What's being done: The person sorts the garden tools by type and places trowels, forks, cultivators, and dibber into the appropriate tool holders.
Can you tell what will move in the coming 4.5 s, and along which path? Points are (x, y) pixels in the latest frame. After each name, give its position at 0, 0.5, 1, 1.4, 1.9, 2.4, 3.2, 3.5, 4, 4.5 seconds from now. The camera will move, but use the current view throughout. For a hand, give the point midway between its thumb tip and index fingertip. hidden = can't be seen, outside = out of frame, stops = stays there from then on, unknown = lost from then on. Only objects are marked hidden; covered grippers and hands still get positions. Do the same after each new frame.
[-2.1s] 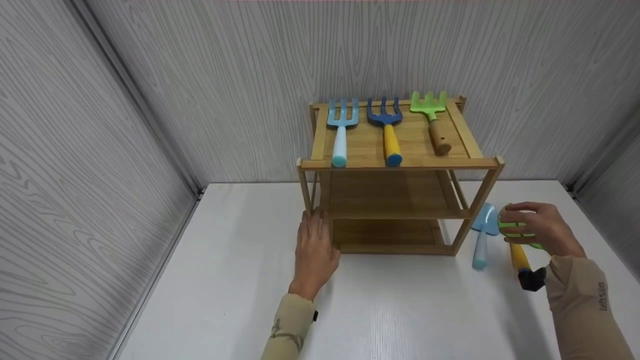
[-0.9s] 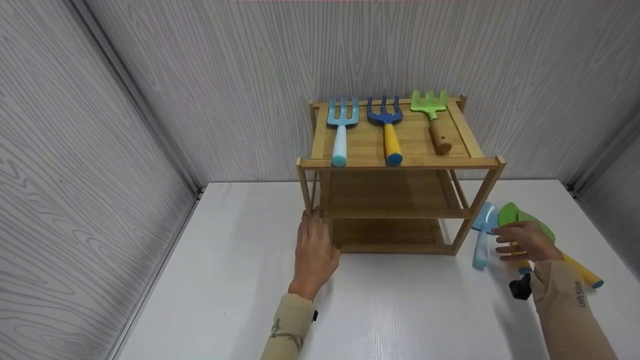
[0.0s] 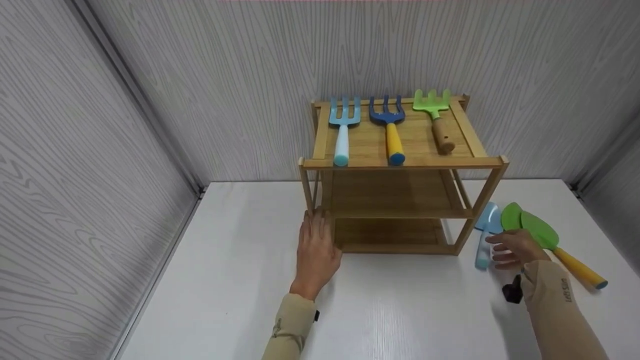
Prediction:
right hand: (484, 236) (481, 239) (479, 237) (480, 236) (480, 239) (477, 244) (484, 244) (482, 246) (484, 249) (488, 252)

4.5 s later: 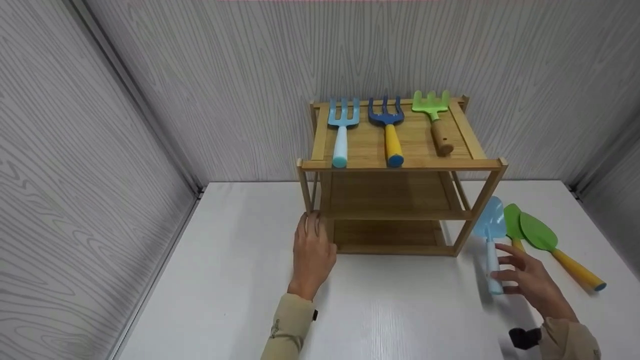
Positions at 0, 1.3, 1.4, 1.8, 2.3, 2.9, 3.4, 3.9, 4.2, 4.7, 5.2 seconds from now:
light blue trowel: (491, 244) (493, 251) (492, 250) (486, 250) (472, 243) (452, 237) (435, 233) (419, 227) (413, 222) (404, 213) (395, 205)
right hand: (487, 253) (486, 261) (485, 261) (480, 258) (471, 252) (455, 246) (438, 244) (422, 238) (417, 233) (406, 224) (398, 213)

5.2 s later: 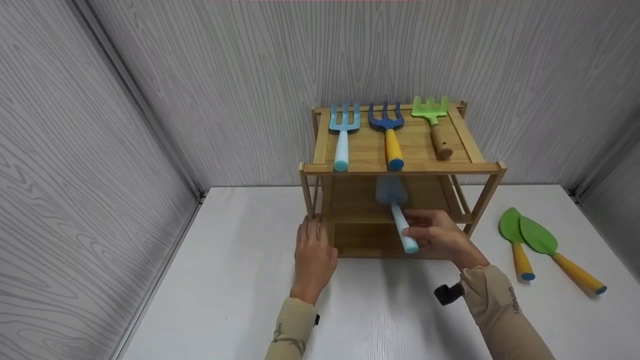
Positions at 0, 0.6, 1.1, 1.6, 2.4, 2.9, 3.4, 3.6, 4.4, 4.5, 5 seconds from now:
light blue trowel: (396, 209) (382, 197) (374, 192) (361, 189) (351, 181) stops
right hand: (399, 217) (383, 205) (375, 200) (363, 196) (348, 186) (347, 186) (364, 187) (375, 188) (410, 190) (411, 193) (425, 210)

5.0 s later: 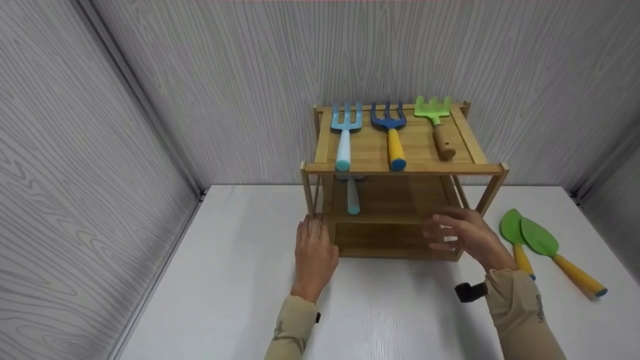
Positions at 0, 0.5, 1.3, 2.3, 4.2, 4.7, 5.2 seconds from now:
right hand: (426, 210) (436, 216) (466, 228) (492, 235) (520, 243) unknown

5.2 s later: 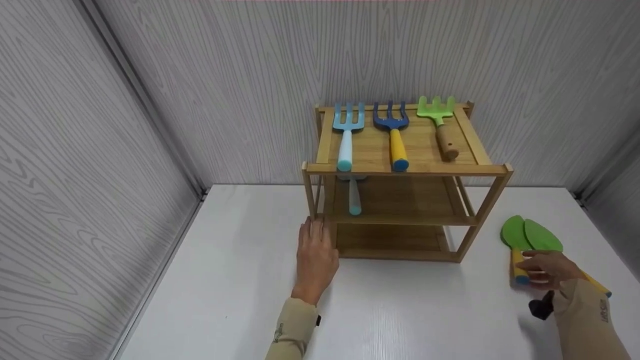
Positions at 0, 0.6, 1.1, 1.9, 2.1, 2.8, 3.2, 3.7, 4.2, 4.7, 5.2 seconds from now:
green trowel with yellow handle: (516, 250) (507, 251) (504, 248) (505, 247) (504, 245) (508, 252) (511, 257) (508, 263) (502, 265) (492, 264) (475, 256)
right hand: (515, 256) (508, 256) (505, 256) (506, 257) (504, 257) (509, 265) (513, 271) (507, 274) (502, 278) (493, 279) (480, 269)

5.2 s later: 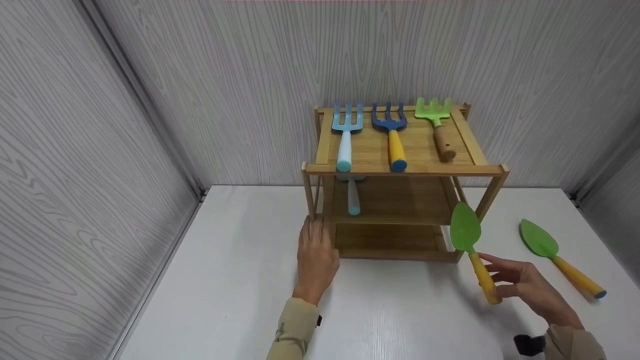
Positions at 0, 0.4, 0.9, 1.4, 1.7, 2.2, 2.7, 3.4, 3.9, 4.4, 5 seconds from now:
green trowel with yellow handle: (472, 253) (458, 241) (451, 231) (446, 228) (440, 224) (433, 221) (427, 211) (415, 200) (401, 191) (390, 186) (386, 184)
right hand: (477, 268) (464, 256) (458, 247) (451, 243) (446, 240) (439, 235) (431, 225) (416, 210) (405, 198) (397, 190) (396, 187)

